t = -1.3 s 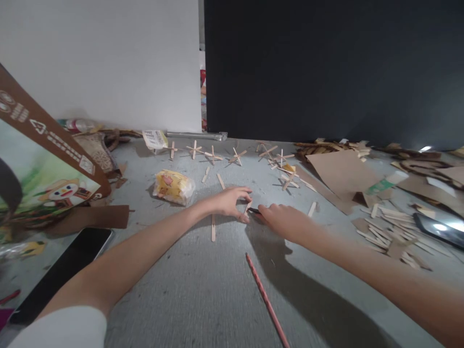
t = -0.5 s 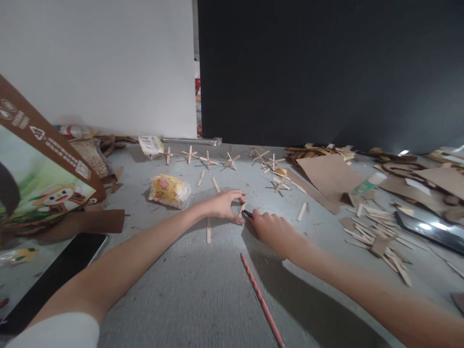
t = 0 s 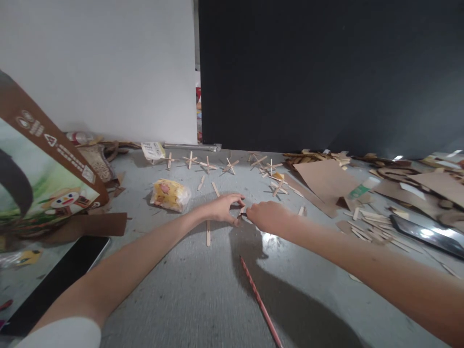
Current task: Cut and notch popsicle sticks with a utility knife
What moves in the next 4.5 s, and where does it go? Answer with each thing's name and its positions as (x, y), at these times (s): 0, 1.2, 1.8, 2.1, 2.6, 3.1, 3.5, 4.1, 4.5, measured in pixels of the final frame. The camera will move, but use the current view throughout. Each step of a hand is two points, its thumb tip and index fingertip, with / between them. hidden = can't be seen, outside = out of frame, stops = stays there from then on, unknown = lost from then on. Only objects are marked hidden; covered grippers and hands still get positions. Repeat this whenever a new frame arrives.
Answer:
yellow and black utility knife: (249, 218) (255, 210) (259, 212) (254, 210) (255, 213) (253, 213) stops
wooden popsicle stick: (242, 211) (243, 202) (246, 201) (245, 203) stops
left hand: (241, 229)/(245, 210) (246, 217)/(250, 195) (243, 210)/(247, 206) (243, 207)/(246, 208) (241, 207)/(242, 212) stops
right hand: (258, 217)/(254, 220) (256, 212)/(262, 215) (264, 219)/(261, 216) (266, 224)/(256, 214) (261, 219)/(262, 223) stops

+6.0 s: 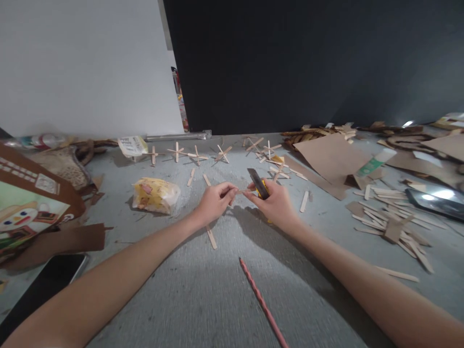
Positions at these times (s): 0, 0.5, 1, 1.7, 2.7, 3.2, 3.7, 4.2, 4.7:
yellow and black utility knife: (262, 189) (258, 193) (262, 190) (251, 192) (252, 210) (251, 209) (247, 210) (244, 210) (241, 207)
wooden popsicle stick: (242, 191) (238, 193) (240, 190) (237, 194) (231, 193) stops
left hand: (239, 188)/(237, 197) (241, 187)/(235, 195) (241, 189)/(236, 197) (230, 195)/(235, 198) stops
right hand: (244, 192)/(249, 191) (239, 193)/(248, 203) (244, 187)/(249, 194) (255, 203)/(247, 193) (256, 215)/(245, 195) (253, 216)/(243, 197) (252, 220)/(240, 196) stops

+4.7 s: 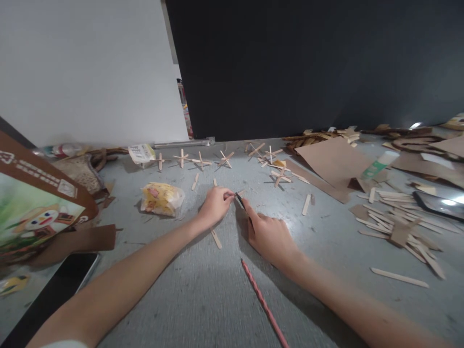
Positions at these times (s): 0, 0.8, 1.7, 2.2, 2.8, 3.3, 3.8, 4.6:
yellow and black utility knife: (244, 210) (243, 208) (242, 205) (260, 200) (262, 203) (277, 182) (269, 192) (270, 204)
wooden popsicle stick: (235, 194) (238, 198) (234, 194) (230, 184) (236, 178) (240, 193) (242, 201) (244, 216)
left hand: (233, 197)/(236, 198) (233, 197)/(236, 199) (231, 196)/(236, 195) (229, 186)/(232, 188) (237, 184)/(235, 188) (236, 189)/(236, 197) (254, 199)/(247, 206) (252, 236)/(250, 209)
right hand: (252, 224)/(242, 199) (253, 225)/(242, 200) (251, 224)/(241, 199) (258, 205)/(256, 185) (260, 208)/(254, 196) (271, 189)/(271, 188) (247, 200)/(259, 211) (269, 207)/(266, 206)

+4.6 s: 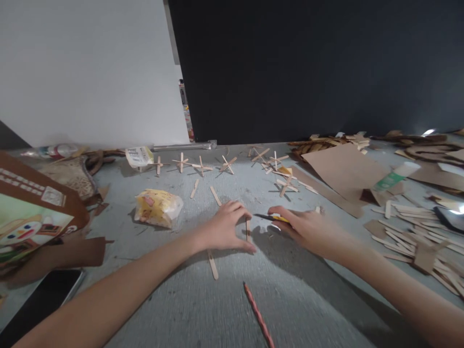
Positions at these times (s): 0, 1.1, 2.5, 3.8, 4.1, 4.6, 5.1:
yellow and black utility knife: (276, 217) (266, 232) (262, 231) (271, 226) (270, 226) (267, 223) (268, 223)
wooden popsicle stick: (246, 229) (247, 230) (247, 229) (244, 222) (240, 220) (247, 211) (247, 211)
left hand: (256, 253)/(253, 221) (251, 251)/(256, 231) (252, 249)/(262, 218) (251, 246)/(249, 213) (248, 243)/(243, 213) (249, 227)/(252, 199) (249, 228)/(253, 199)
right hand: (275, 220)/(271, 219) (267, 234)/(276, 238) (264, 235)/(274, 239) (271, 228)/(267, 225) (269, 227)/(265, 225) (270, 227)/(264, 220) (270, 226)/(263, 220)

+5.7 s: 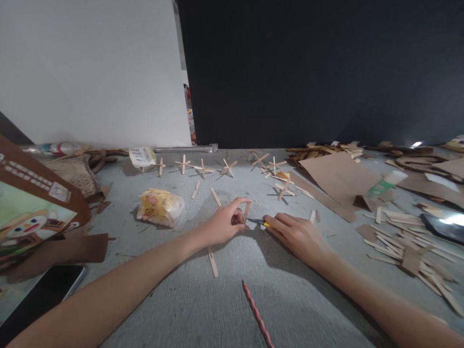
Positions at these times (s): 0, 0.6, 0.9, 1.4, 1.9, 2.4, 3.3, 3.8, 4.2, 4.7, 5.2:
yellow and black utility knife: (266, 223) (275, 218) (267, 223) (265, 225) (268, 221) (263, 224) (258, 221) (259, 225) (257, 225) stops
left hand: (248, 229)/(253, 204) (252, 228)/(252, 198) (251, 228)/(254, 199) (248, 229)/(253, 204) (249, 227)/(252, 199) (254, 235)/(251, 211) (251, 235)/(246, 212) (249, 235)/(248, 209) (249, 236)/(252, 210) (251, 236)/(251, 217) (248, 237)/(249, 219)
right hand: (268, 227)/(263, 222) (276, 219)/(269, 213) (268, 227)/(263, 222) (266, 227)/(264, 225) (268, 222)/(263, 218) (265, 227)/(265, 227) (275, 224)/(267, 228) (279, 231)/(265, 229) (273, 229)/(265, 231) (273, 230)/(265, 232) (267, 226)/(265, 227)

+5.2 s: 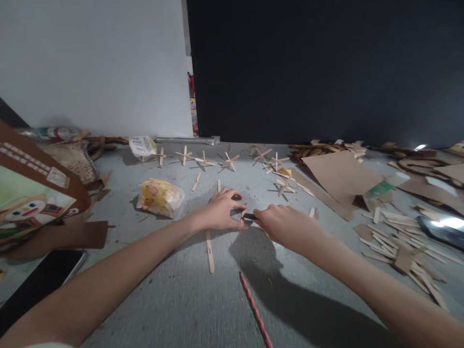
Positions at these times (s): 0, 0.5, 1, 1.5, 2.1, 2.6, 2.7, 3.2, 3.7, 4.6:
right hand: (265, 220)/(263, 221) (260, 228)/(260, 229) (264, 221)/(262, 218) (260, 222)/(258, 219) (269, 222)/(258, 220) (269, 228)/(259, 222) (268, 228)/(257, 220) (262, 229)/(256, 223) (269, 233)/(258, 223) (273, 237)/(259, 226)

